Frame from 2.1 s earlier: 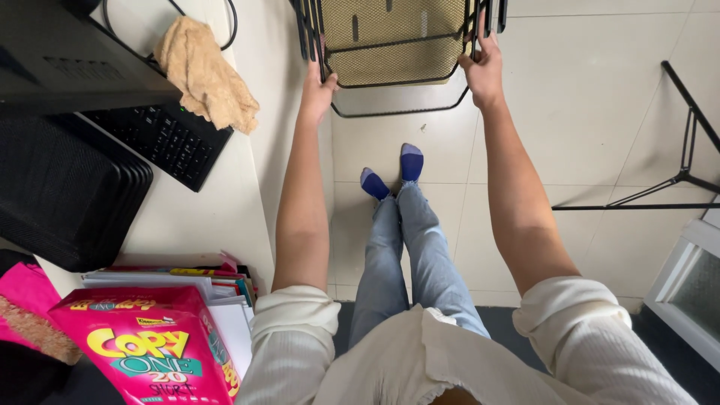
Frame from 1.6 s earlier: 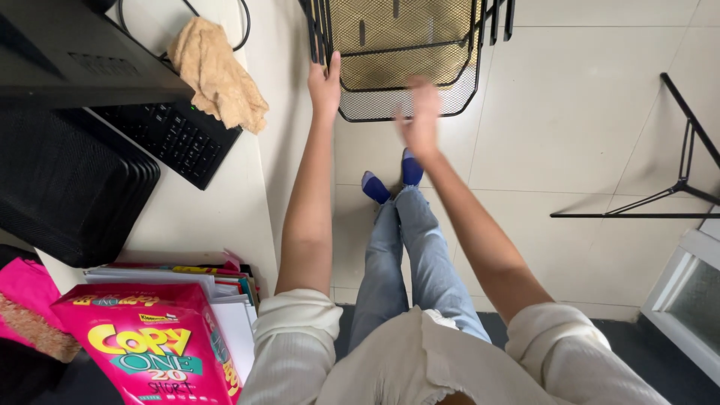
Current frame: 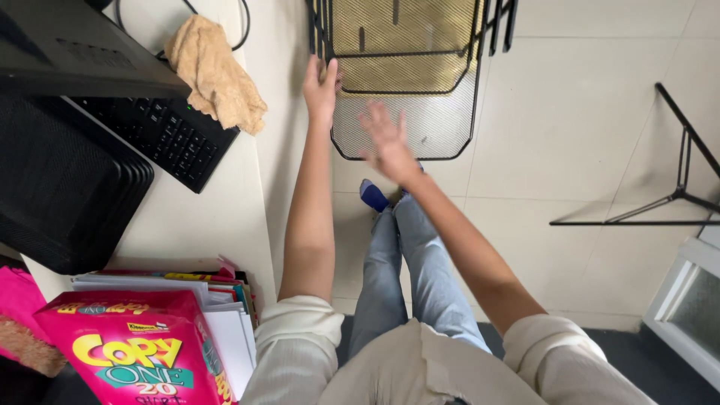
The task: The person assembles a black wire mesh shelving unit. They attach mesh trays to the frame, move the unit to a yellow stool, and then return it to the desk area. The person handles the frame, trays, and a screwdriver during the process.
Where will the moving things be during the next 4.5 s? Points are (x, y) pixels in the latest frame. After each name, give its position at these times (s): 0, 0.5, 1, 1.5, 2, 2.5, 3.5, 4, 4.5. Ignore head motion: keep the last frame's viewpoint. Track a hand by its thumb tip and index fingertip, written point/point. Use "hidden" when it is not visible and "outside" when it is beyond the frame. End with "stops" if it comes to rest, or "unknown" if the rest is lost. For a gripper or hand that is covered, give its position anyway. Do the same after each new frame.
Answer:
black wire mesh tray: (405, 77) (412, 76) (409, 73) (403, 70) (416, 76) (423, 79) (420, 83) (416, 88) (416, 91)
black metal tray rack frame: (409, 18) (414, 18) (411, 16) outside (416, 1) stops
left hand: (331, 63)/(316, 52) (406, 152)/(408, 141) (406, 149)/(409, 143) (404, 156)/(406, 151) (371, 151)/(345, 157) (346, 64)/(340, 65) (346, 62)/(342, 59) (346, 74)/(333, 48) (349, 84)/(333, 44)
right hand: (370, 152)/(369, 113) (488, 36)/(506, 16) (485, 28)/(493, 15) (481, 22)/(490, 15) (470, 108)/(475, 96) (473, 118)/(472, 105) (477, 97)/(482, 89) (475, 72)/(483, 53) (473, 82)/(493, 43)

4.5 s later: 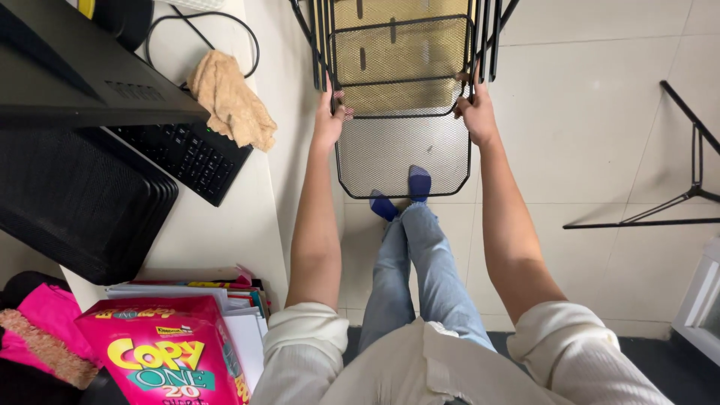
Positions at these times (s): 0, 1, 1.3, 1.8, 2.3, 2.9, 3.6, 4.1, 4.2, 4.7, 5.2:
black wire mesh tray: (403, 110) (399, 116) (401, 120) (400, 125) (400, 134) (398, 145) (399, 192) (328, 250) (289, 270) (85, 353) outside
left hand: (343, 106)/(325, 72) (343, 100)/(325, 73) (343, 101)/(328, 76) (344, 111)/(326, 74) (340, 101)/(325, 73) (341, 109)/(325, 87) (317, 169)/(319, 160) (138, 271)/(129, 248) (66, 311)/(62, 288) outside outside
right hand: (458, 98)/(474, 62) (459, 90)/(464, 65) (461, 89)/(477, 56) (454, 97)/(471, 56) (461, 86)/(478, 48) (453, 86)/(467, 55) (466, 168)/(456, 154) (389, 249)/(369, 205) (317, 311)/(304, 270) outside outside/(6, 257)

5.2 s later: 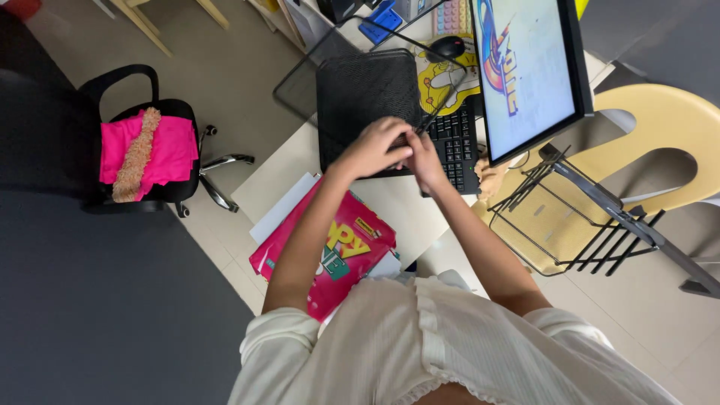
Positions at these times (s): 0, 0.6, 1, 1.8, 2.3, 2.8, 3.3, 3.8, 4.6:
black wire mesh tray: (371, 90) (369, 106) (368, 113) (369, 119) (364, 120) (378, 131) stops
left hand: (408, 146)/(406, 122) (344, 158)/(356, 153) (349, 182)/(350, 170) (355, 178)/(357, 171) (354, 167)/(355, 162) (454, 210)/(454, 204) (515, 262)/(518, 258) (494, 230)/(490, 217) (496, 219)/(495, 212)
right hand: (410, 131)/(403, 130) (418, 143)/(414, 149) (398, 177)/(398, 155) (403, 175)/(395, 168) (408, 192)/(397, 169) (463, 214)/(463, 203) (546, 285)/(542, 279) (564, 281)/(568, 280) (568, 262)/(582, 264)

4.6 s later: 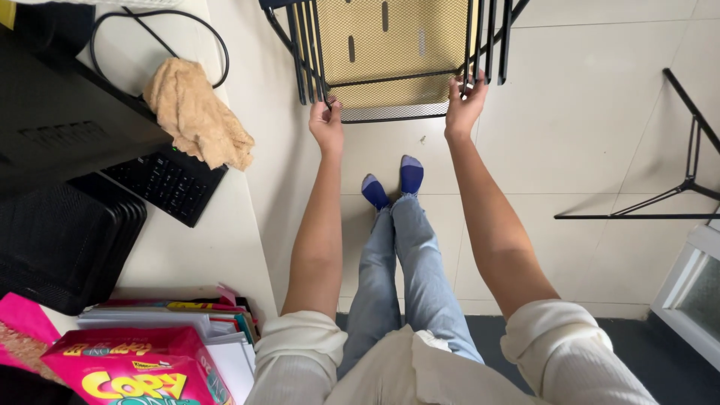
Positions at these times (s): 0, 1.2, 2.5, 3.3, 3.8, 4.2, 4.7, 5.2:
black wire mesh tray: (394, 54) (392, 62) (389, 65) (389, 73) (390, 93) (390, 92) (393, 103) (392, 105)
left hand: (337, 103)/(328, 94) (337, 113)/(320, 90) (332, 103)/(318, 86) (336, 97)/(316, 77) (336, 119)/(315, 88) (335, 103)/(324, 85) (338, 117)/(323, 85) (331, 105)/(329, 96)
right hand: (450, 82)/(469, 67) (449, 98)/(453, 80) (445, 88)/(447, 81) (446, 89)/(453, 70) (447, 112)/(457, 70) (449, 88)/(452, 75) (451, 105)/(454, 76) (451, 88)/(450, 81)

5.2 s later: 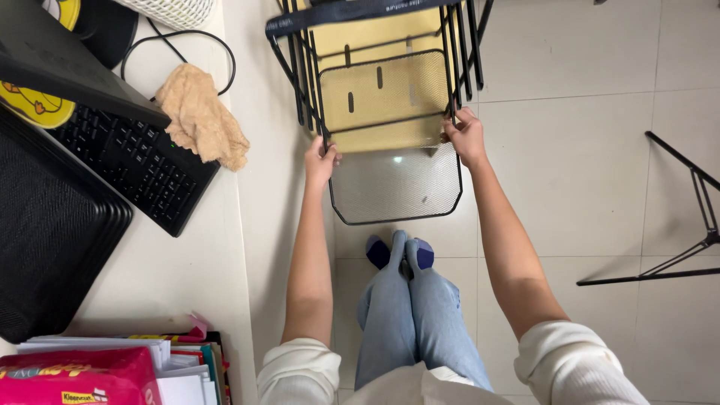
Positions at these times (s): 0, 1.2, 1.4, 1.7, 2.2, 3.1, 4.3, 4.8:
black wire mesh tray: (390, 141) (390, 153) (392, 159) (391, 157) (394, 167) (395, 184) (402, 365) outside
left hand: (334, 145)/(332, 138) (334, 147)/(328, 132) (335, 153)/(324, 130) (336, 145)/(323, 129) (335, 154)/(326, 129) (336, 161)/(315, 131) (265, 291)/(257, 228) unknown
right hand: (443, 121)/(442, 116) (442, 122)/(439, 117) (443, 128)/(439, 112) (441, 118)/(441, 117) (443, 128)/(440, 109) (440, 138)/(436, 108) (563, 341)/(542, 289) unknown

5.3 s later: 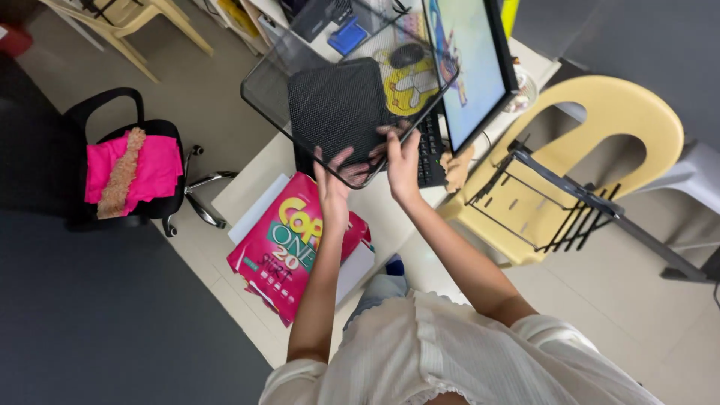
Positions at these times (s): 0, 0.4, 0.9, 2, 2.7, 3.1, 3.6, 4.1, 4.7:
black wire mesh tray: (351, 90) (326, 81) (339, 109) (347, 115) stops
black metal tray rack frame: (544, 197) (544, 197) (544, 197) (544, 197) (556, 198) (543, 219) (486, 277) (380, 367) outside
left hand: (332, 168)/(322, 148) (307, 140)/(291, 116) (297, 153)/(292, 130) (455, 196)/(464, 186) (525, 181)/(518, 157) (500, 208)/(501, 198) (446, 295)/(436, 285) outside outside
right hand: (393, 134)/(398, 126) (369, 134)/(371, 134) (393, 147)/(398, 138) (461, 194)/(457, 181) (604, 220)/(622, 205) (593, 231)/(597, 222) (532, 267)/(529, 251) (409, 337)/(399, 323) (266, 366)/(258, 355)

